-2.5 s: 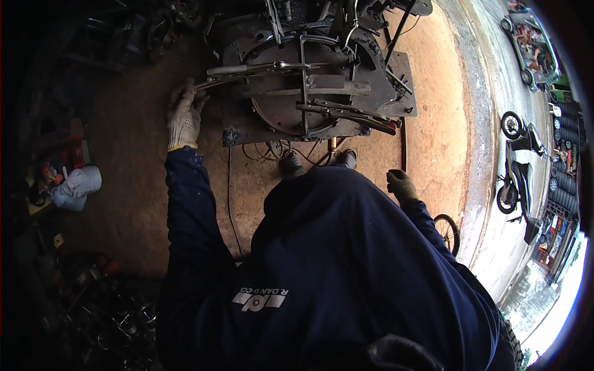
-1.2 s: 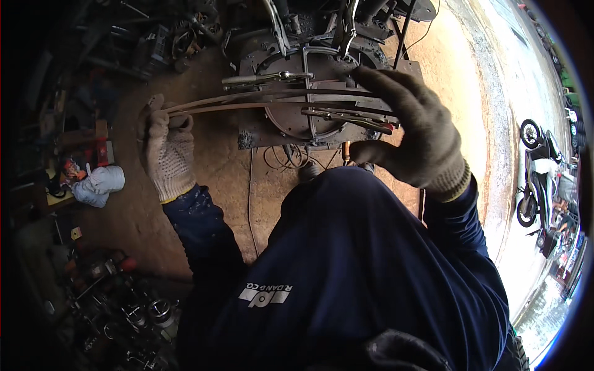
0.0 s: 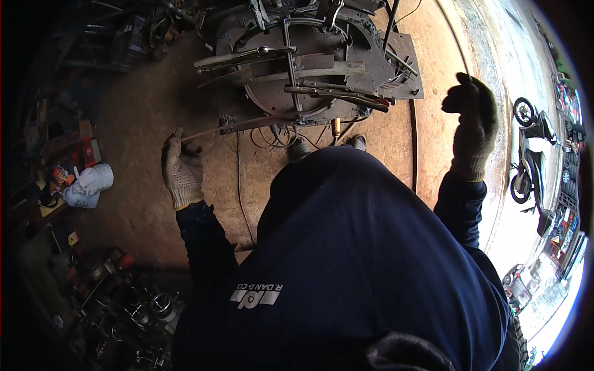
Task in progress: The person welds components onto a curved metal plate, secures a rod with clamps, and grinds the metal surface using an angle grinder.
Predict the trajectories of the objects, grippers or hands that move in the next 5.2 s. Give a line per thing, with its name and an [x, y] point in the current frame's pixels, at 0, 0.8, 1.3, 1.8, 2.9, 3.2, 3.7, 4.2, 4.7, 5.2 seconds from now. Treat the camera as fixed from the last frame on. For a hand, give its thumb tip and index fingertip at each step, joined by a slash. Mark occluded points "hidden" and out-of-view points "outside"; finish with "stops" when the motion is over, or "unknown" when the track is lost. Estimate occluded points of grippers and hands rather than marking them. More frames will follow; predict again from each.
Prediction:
curved thin steel rod: [457, 42] [421, 76] [388, 55] [365, 38] [352, 29] [351, 29] [349, 28] [348, 30] [349, 30] [344, 27]
rusty thin steel rod: [243, 124] [277, 91] [292, 56] stops
left hand: [171, 140]/[177, 130] [243, 102]/[251, 106] [263, 139]/[258, 141] [392, 132]/[383, 126] [387, 49]/[382, 32] [387, 48]/[382, 31] [388, 50]/[382, 31] [391, 50]/[384, 32] [394, 51]/[386, 34] [389, 48]/[382, 27]
right hand: [471, 90]/[458, 76] [437, 116]/[430, 113] [423, 92]/[419, 91] [406, 65]/[399, 60] [404, 52]/[397, 50] [405, 51]/[397, 49] [404, 47]/[396, 47] stops

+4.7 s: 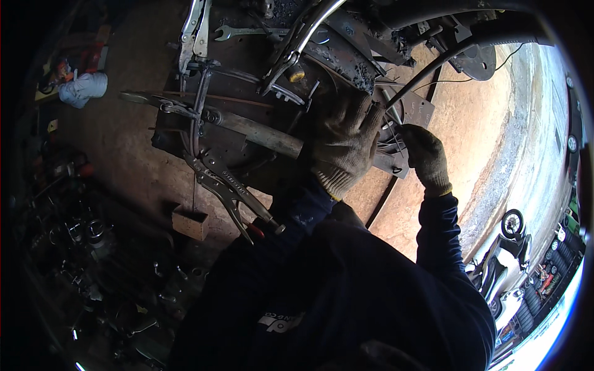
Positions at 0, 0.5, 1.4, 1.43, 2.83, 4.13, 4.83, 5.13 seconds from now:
curved thin steel rod: [342, 78] [335, 73] [345, 83] [349, 83] [343, 112] [341, 125] [352, 121] [349, 115]
short silver metal pipe: [393, 109] [393, 109] [393, 109] [393, 109] [393, 109] [366, 206] [366, 200] [361, 180]
left hand: [377, 133]/[381, 108] [374, 126]/[383, 95] [382, 258]/[405, 249] [381, 256]/[405, 250] [330, 92]/[342, 90] [320, 89]/[333, 89] [331, 88]/[347, 87] [331, 89]/[346, 88]
right hand: [405, 134]/[397, 129] [402, 131]/[394, 127] [385, 115]/[371, 109] [387, 116]/[373, 108] [369, 141]/[378, 123] [370, 236]/[375, 223] [362, 235]/[369, 224] [362, 223]/[369, 207]

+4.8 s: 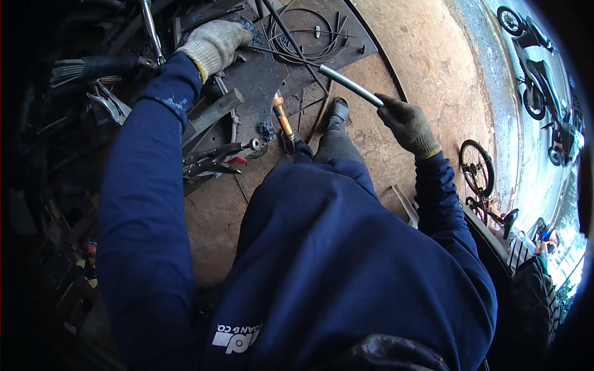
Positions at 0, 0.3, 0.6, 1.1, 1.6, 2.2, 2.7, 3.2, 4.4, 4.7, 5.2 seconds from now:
curved thin steel rod: [271, 52] [262, 51] [256, 49] [253, 56] [256, 53] stops
short silver metal pipe: [353, 86] [328, 76] [305, 67] [286, 95] [295, 82] [288, 75] [283, 80] [277, 86] [273, 91] stops
right hand: [379, 113]/[378, 102] [362, 102]/[357, 87] [341, 95]/[334, 83] [305, 130]/[306, 116] [323, 108]/[312, 106] [315, 105]/[309, 99] [306, 115]/[303, 104] [296, 121]/[292, 110] [280, 127]/[281, 116] stops

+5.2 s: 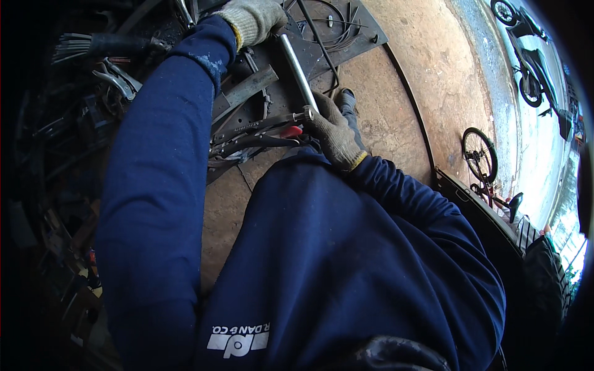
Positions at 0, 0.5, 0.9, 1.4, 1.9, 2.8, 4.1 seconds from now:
curved thin steel rod: [279, 33] [295, 38] [288, 37] [285, 6] [285, 6] [306, 16] [363, 94]
short silver metal pipe: [299, 74] [359, 87] [391, 89] [316, 18] [331, 22] stops
left hand: [257, 32]/[270, 28] [259, 34]/[270, 21] [247, 27]/[256, 14] [221, 20]/[223, 7] [239, 78]/[237, 62] [242, 165]/[227, 154] [327, 163]/[324, 151]
right hand: [308, 107]/[309, 95] [388, 107]/[375, 107] [421, 77]/[411, 88] [338, 29]/[335, 24] [323, 39]/[315, 37] [342, 36]/[343, 35] [336, 146]/[329, 141]

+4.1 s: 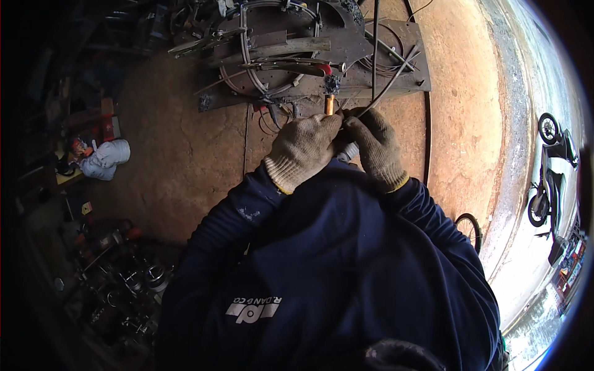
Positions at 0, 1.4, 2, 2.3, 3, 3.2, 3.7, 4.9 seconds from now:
curved thin steel rod: [390, 83] [242, 91] stops
left hand: [333, 137]/[335, 124] [255, 31]/[271, 19] [302, 45]/[314, 44] [299, 49]/[305, 45] stops
right hand: [348, 123]/[344, 118] [294, 81]/[300, 77] [287, 84]/[285, 84] [283, 88]/[291, 82] [288, 105]/[294, 98] [272, 95]/[281, 89] [272, 94]/[281, 91] [270, 98]/[278, 92]

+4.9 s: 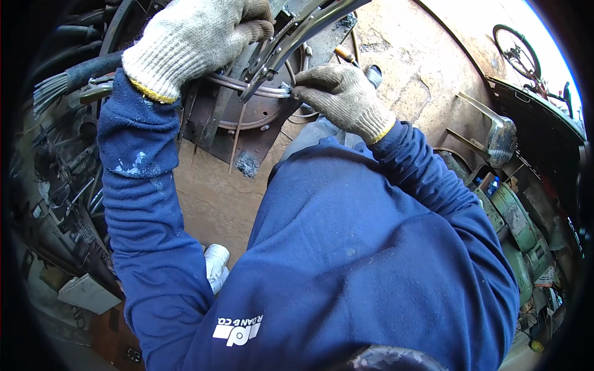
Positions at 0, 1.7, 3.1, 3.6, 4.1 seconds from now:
left hand: [267, 27]/[265, 17] [245, 47]/[258, 24] [255, 36]/[263, 20] [249, 55]/[260, 28] [255, 50]/[259, 29]
right hand: [297, 95]/[294, 83] [366, 49]/[359, 45] [377, 43]/[369, 37] [384, 8]/[379, 11] outside

